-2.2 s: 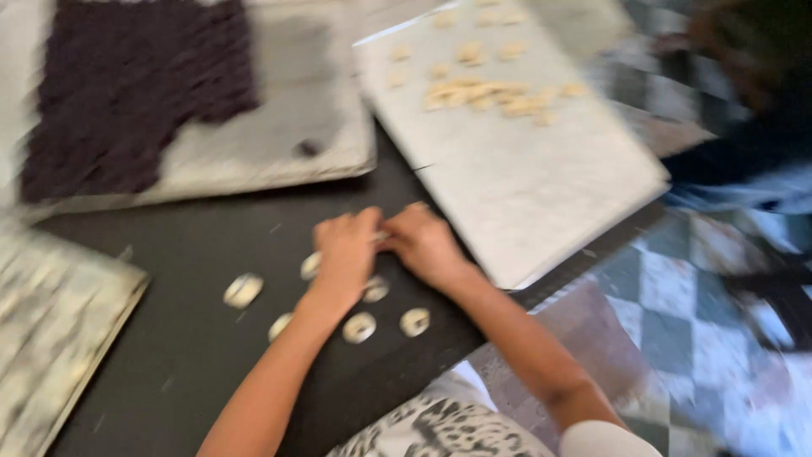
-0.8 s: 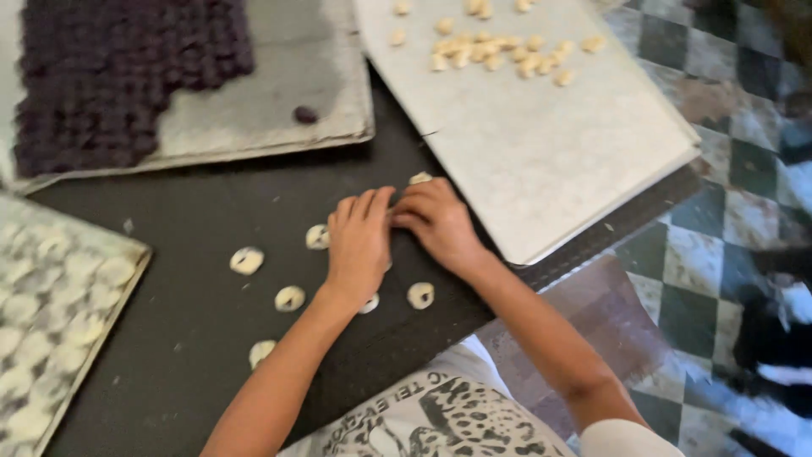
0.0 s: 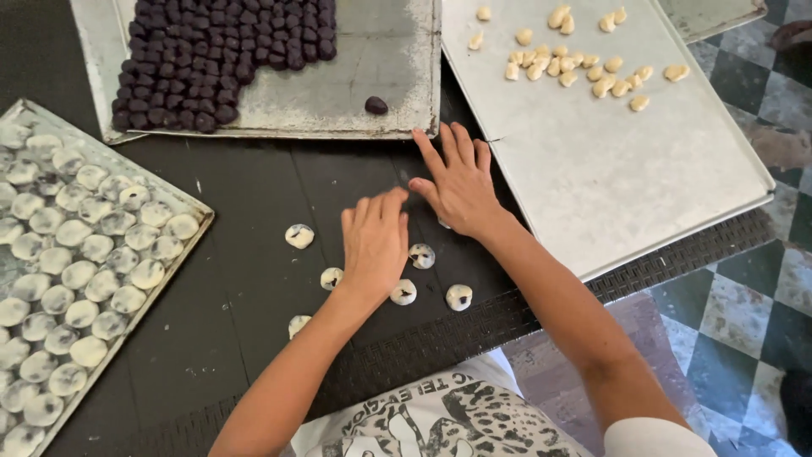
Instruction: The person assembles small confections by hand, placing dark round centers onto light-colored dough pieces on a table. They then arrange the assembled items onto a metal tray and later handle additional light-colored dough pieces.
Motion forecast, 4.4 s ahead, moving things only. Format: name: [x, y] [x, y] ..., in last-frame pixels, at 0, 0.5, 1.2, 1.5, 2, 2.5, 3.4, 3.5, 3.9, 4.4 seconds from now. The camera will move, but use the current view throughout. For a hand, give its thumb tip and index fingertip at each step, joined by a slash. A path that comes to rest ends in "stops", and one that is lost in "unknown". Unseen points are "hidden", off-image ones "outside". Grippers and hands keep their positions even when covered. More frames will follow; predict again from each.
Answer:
filled dough round: [444, 222] [444, 224] [72, 297] [4, 257] [10, 267] outside stops
filled dough round: [421, 256] [424, 263] outside outside outside outside outside stops
filled dough round: [299, 236] [299, 236] [299, 236] [299, 236] [299, 236] [299, 236] [299, 236] [299, 236] [301, 243] outside
filled dough round: [299, 326] [299, 326] [299, 326] [299, 326] [299, 326] [299, 326] [299, 326] [299, 326] [304, 333] outside
left hand: [404, 214]/[405, 197] [420, 257]/[413, 256] outside outside outside outside outside [124, 328]/[138, 321] [268, 366]/[260, 344] outside
right hand: [410, 180]/[417, 132] [438, 219]/[425, 193] [64, 316]/[71, 296] outside outside outside [65, 267]/[7, 229] [163, 227]/[166, 218] [289, 257]/[287, 245] outside

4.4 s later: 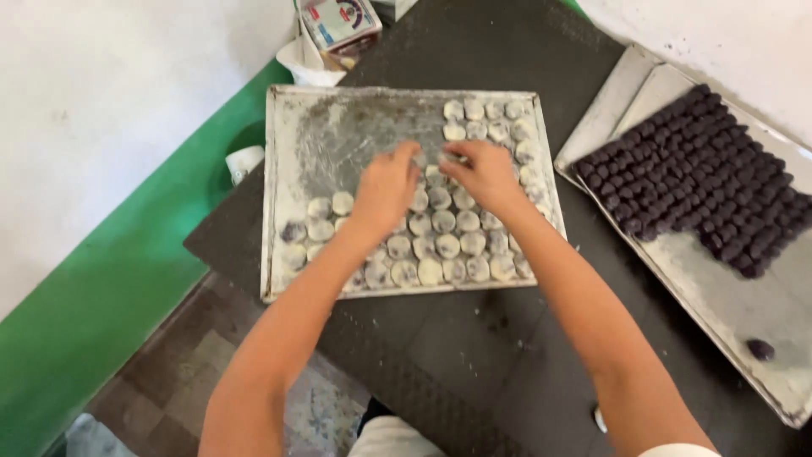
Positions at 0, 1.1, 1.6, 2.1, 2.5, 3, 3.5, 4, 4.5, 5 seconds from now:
filled dough round: [449, 157] [434, 155] [434, 155] [423, 150] [427, 152] stops
filled dough round: hidden hidden hidden hidden hidden hidden [645, 404] [434, 125] [427, 136] hidden
filled dough round: [600, 419] [600, 419] [600, 419] [600, 419] [600, 419] [600, 419] [619, 421] [407, 125] [411, 133] [412, 137]
left hand: [414, 170]/[415, 152] [418, 145]/[413, 143] [418, 182]/[413, 176] [414, 157]/[414, 142] [396, 136]/[405, 121] [569, 358]/[575, 350] [624, 436]/[616, 421] [405, 116]/[405, 113] [414, 132]/[410, 122] [410, 124]/[414, 112]
right hand: [440, 166]/[445, 151] [425, 146]/[431, 138] [428, 180]/[428, 175] [425, 159]/[425, 141] [395, 185]/[411, 142] [630, 330]/[627, 323] [650, 400]/[656, 396] [433, 126]/[431, 120] [429, 132]/[431, 128] [407, 164]/[422, 126]

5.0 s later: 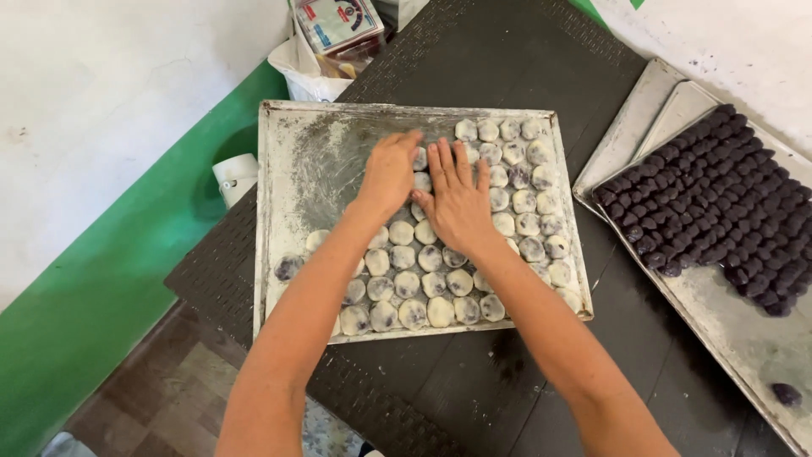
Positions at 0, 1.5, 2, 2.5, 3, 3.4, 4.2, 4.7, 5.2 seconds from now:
filled dough round: hidden outside [412, 119] [410, 129] [416, 132] [410, 133] [410, 133] [410, 133] hidden
filled dough round: hidden outside [440, 129] [431, 130] hidden hidden [438, 154] [438, 154] hidden
left hand: [418, 147]/[422, 132] outside [408, 120]/[408, 115] [412, 133]/[402, 124] [420, 125]/[426, 116] [375, 182]/[384, 151] [379, 384]/[382, 368] [384, 383]/[383, 361] [383, 378]/[382, 354]
right hand: [415, 192]/[432, 150] outside [433, 136]/[433, 128] [439, 127]/[446, 119] [410, 166]/[430, 124] [399, 172]/[418, 126] [393, 369]/[425, 298] [388, 318]/[421, 253] [388, 264]/[414, 202]

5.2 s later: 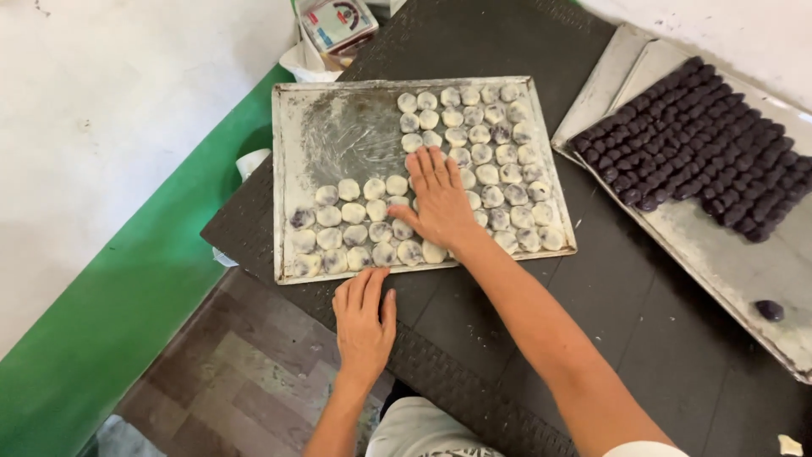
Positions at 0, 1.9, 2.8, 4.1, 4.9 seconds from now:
ragged dough scrap: [789, 447] outside [723, 435] stops
left hand: [390, 291]/[388, 272] [509, 346]/[520, 326] outside outside outside
right hand: [392, 208]/[411, 155] outside outside outside outside

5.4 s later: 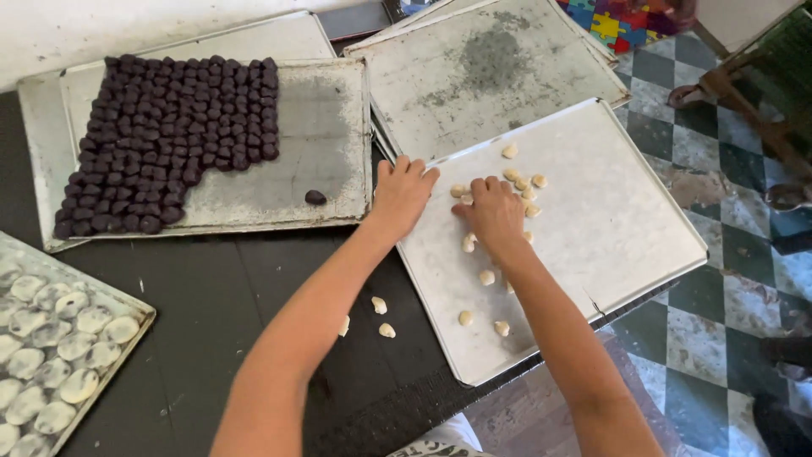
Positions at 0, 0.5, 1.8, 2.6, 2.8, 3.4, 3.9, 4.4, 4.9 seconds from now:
small pale dough piece: [466, 317] [466, 317] [511, 337] [513, 342] [510, 341] hidden hidden hidden hidden
left hand: [425, 189]/[431, 178] [431, 240]/[435, 235] [454, 300]/[456, 299] [367, 276]/[377, 272] [466, 248]/[472, 244] [493, 245]/[487, 243] [405, 216]/[420, 204] [412, 197]/[419, 193] [374, 216]/[375, 222]
right hand: [459, 210]/[477, 191] [477, 239]/[468, 228] [516, 308]/[515, 297] [429, 352]/[410, 339] [494, 346]/[501, 327] [554, 249]/[546, 233] [511, 252]/[500, 239] [520, 247]/[514, 234] [402, 333]/[374, 322]

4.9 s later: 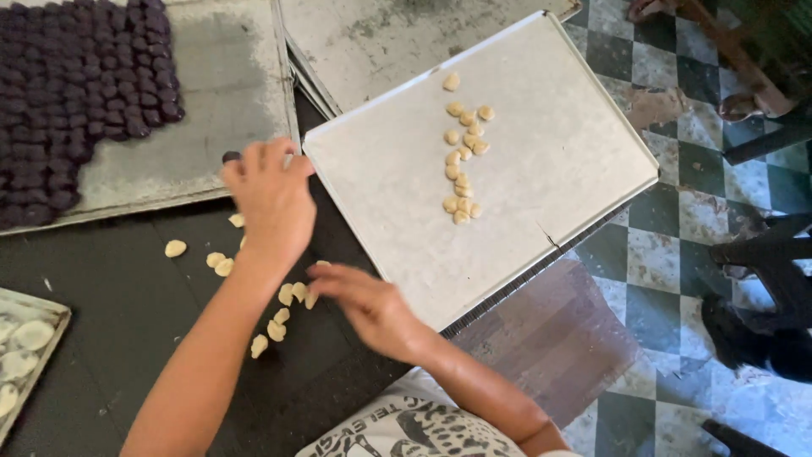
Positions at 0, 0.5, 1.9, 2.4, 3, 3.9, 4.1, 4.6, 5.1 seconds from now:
small pale dough piece: hidden hidden [466, 199] [185, 331] [204, 357] [196, 360] [196, 360] [196, 360] hidden
small pale dough piece: hidden hidden [524, 219] [278, 320] [205, 354] [226, 335] stops
small pale dough piece: [175, 248] [175, 248] [175, 248] [175, 248] [175, 248] [151, 294] [144, 306] [122, 359] hidden
small pale dough piece: hidden hidden hidden hidden hidden [200, 278] [181, 314] [156, 340] [190, 315]
left hand: [301, 170]/[303, 176] [461, 217]/[460, 214] [471, 204]/[470, 201] [181, 369]/[167, 337] [175, 382]/[178, 372] [164, 266]/[166, 266] [135, 311]/[137, 314] [119, 371]/[104, 351] [175, 301]/[175, 299]
right hand: [341, 293]/[305, 286] [473, 214]/[478, 204] [527, 222]/[527, 211] [280, 316]/[280, 300] [159, 309]/[139, 297] [221, 285]/[225, 277] [189, 312]/[188, 309] [108, 296]/[92, 288] [179, 269]/[193, 256]

